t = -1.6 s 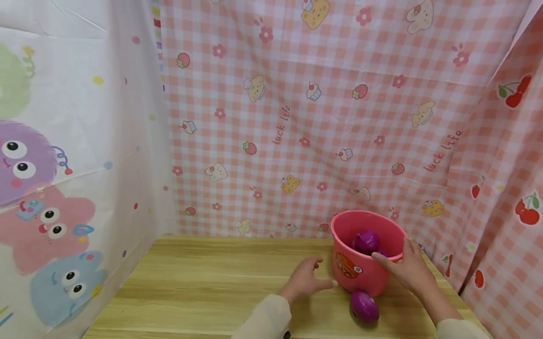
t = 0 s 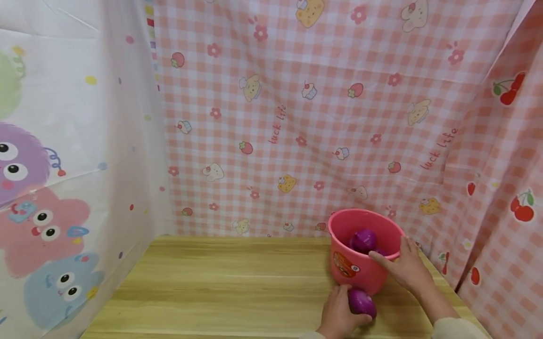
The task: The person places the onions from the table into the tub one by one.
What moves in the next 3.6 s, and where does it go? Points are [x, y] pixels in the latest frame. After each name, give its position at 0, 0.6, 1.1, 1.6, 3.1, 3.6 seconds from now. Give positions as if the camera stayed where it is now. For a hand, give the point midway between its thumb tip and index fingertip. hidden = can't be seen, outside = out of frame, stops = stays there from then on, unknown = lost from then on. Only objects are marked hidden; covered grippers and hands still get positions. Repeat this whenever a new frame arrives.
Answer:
purple onion: [361, 304] [362, 305] [348, 295] [333, 282] [316, 225] [330, 220]
left hand: [358, 297] [359, 300] [347, 289] [331, 277] [315, 222] [328, 216]

